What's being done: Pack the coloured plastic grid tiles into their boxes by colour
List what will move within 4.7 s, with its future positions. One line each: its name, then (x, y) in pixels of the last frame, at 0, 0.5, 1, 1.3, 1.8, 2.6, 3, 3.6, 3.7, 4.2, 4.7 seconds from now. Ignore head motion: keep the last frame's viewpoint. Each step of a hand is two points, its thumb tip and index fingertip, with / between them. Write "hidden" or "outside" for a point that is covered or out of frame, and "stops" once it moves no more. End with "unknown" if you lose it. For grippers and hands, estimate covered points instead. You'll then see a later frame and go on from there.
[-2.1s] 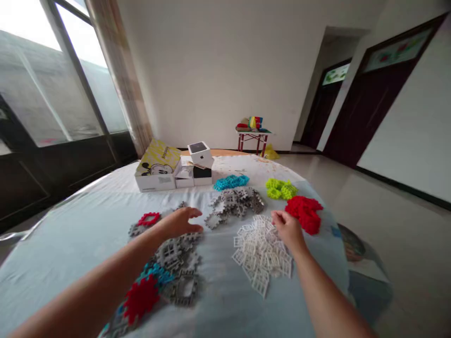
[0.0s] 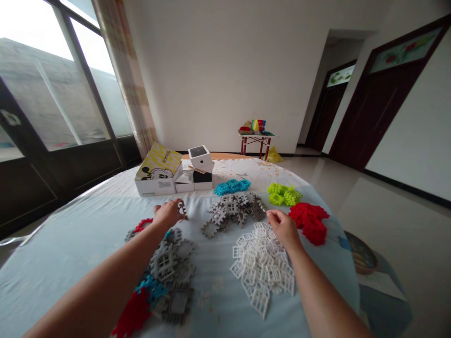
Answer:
grey grid tile: (181, 208) (192, 208) hidden hidden hidden hidden hidden hidden hidden hidden hidden
grey grid tile: hidden hidden (178, 218) (181, 218) (215, 214) hidden hidden hidden hidden hidden hidden
small white window tile: hidden hidden hidden hidden hidden (167, 222) (169, 222) (187, 219) (214, 231) hidden hidden
left hand: (185, 210)/(184, 204) (194, 205)/(193, 204) (187, 206)/(186, 202) (186, 215)/(185, 210) (210, 215)/(209, 215) (170, 214)/(168, 216) (168, 225)/(167, 222) (189, 213)/(187, 220) (217, 221)/(215, 229) (195, 209)/(195, 208) (157, 225)/(141, 230)

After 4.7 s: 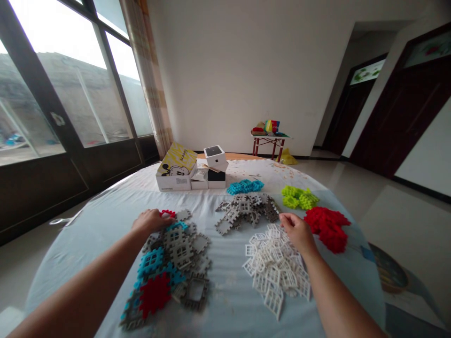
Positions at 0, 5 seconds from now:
red open frame tile: (168, 215) (311, 218)
left hand: (175, 217)/(161, 220) (148, 213)/(152, 217)
right hand: (281, 216)/(280, 218) (310, 218)/(312, 207)

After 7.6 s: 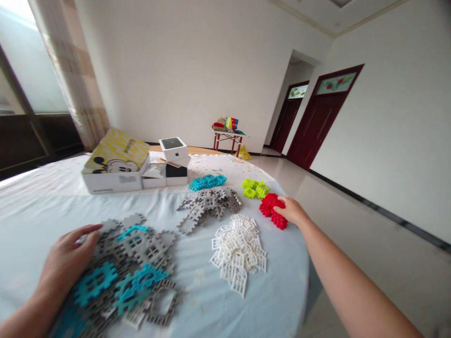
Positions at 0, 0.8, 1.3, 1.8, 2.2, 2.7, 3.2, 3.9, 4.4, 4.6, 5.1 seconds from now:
blue grid tile: (149, 276) (150, 278) (160, 257) (204, 181) (203, 183) (200, 186) (201, 185) (202, 183) (197, 186) hidden hidden
right hand: (275, 207)/(276, 199) (143, 295)/(150, 271) (165, 256)/(170, 247) (207, 183)/(205, 180) (205, 179)/(201, 176) (195, 182)/(195, 180) unknown

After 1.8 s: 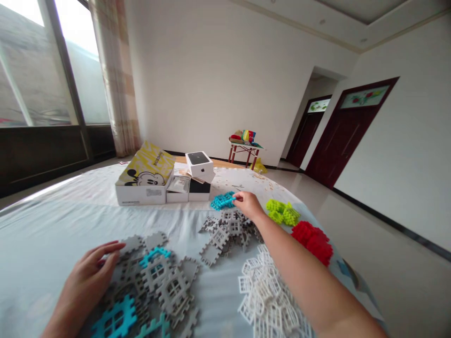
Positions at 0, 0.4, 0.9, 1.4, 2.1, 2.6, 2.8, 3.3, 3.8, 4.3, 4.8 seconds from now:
blue window tile: (115, 319) (115, 319) (115, 319) (115, 319) (115, 319) (115, 319) (115, 319) (117, 332) (204, 214) (228, 196) hidden
left hand: (121, 253)/(125, 247) (121, 253)/(126, 248) (119, 253)/(128, 248) (118, 254)/(127, 250) (119, 254)/(127, 250) (119, 254)/(127, 249) (117, 253)/(126, 248) (105, 254)/(116, 246) (110, 252)/(118, 245) stops
right hand: (233, 202)/(231, 199) (230, 196)/(225, 193) (219, 200)/(219, 197) unknown

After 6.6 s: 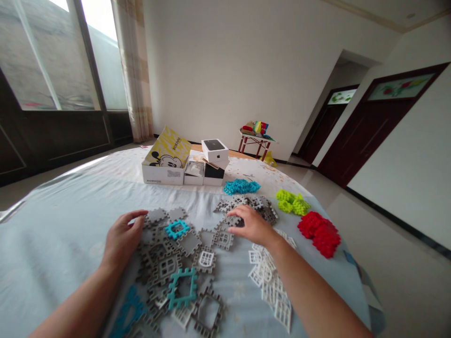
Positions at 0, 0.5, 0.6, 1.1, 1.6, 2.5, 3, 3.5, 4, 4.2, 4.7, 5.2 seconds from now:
grey window tile: (223, 238) (226, 234) (230, 227) (234, 218) hidden hidden hidden hidden hidden hidden hidden hidden
grey open frame tile: (206, 238) (206, 238) (206, 238) (206, 238) (205, 239) (232, 216) hidden hidden hidden hidden hidden hidden
solid grey tile: (189, 244) (189, 244) (189, 244) (189, 244) (189, 244) (189, 244) (190, 246) (235, 202) hidden hidden hidden hidden
small white window tile: (206, 258) (206, 258) (206, 258) (206, 258) (206, 258) (206, 258) (206, 258) (206, 258) (206, 258) (206, 258) (207, 278) (242, 256)
right hand: (230, 230)/(228, 215) (237, 240)/(235, 241) (243, 230)/(241, 230) (231, 220)/(229, 215) (211, 232)/(210, 235) (235, 210)/(233, 205) (193, 244)/(187, 236) (240, 198)/(239, 196) (228, 224)/(226, 217) (207, 273)/(203, 256) (208, 284)/(199, 268) (239, 249)/(237, 247)

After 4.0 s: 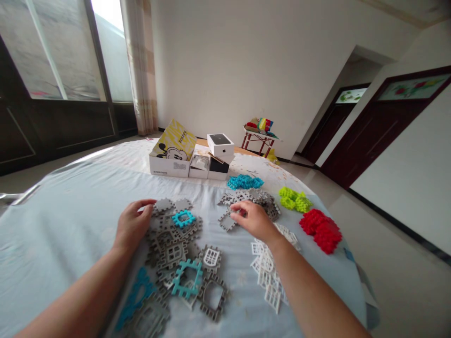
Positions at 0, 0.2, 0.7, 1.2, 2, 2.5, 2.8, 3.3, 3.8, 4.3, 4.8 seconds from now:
small white window tile: (211, 256) (211, 256) (215, 262) (250, 242) hidden hidden hidden hidden hidden hidden hidden
grey window tile: (211, 260) (211, 260) (211, 260) (211, 260) (210, 260) (233, 209) (231, 210) hidden hidden hidden hidden
grey grid tile: hidden hidden hidden hidden hidden (208, 262) (208, 262) (209, 262) (226, 222) hidden hidden
teal open frame tile: (187, 278) (187, 278) (187, 278) (187, 278) (187, 278) (187, 278) (187, 278) (187, 278) (187, 278) (186, 284) (195, 253)
right hand: (233, 215)/(231, 209) (212, 259)/(208, 244) (212, 270)/(204, 255) (244, 239)/(242, 237) (221, 266)/(213, 264) (236, 207)/(233, 205) (231, 214)/(227, 206) (217, 274)/(198, 259) (229, 233)/(221, 215) (187, 290)/(187, 253) (188, 277)/(191, 240)

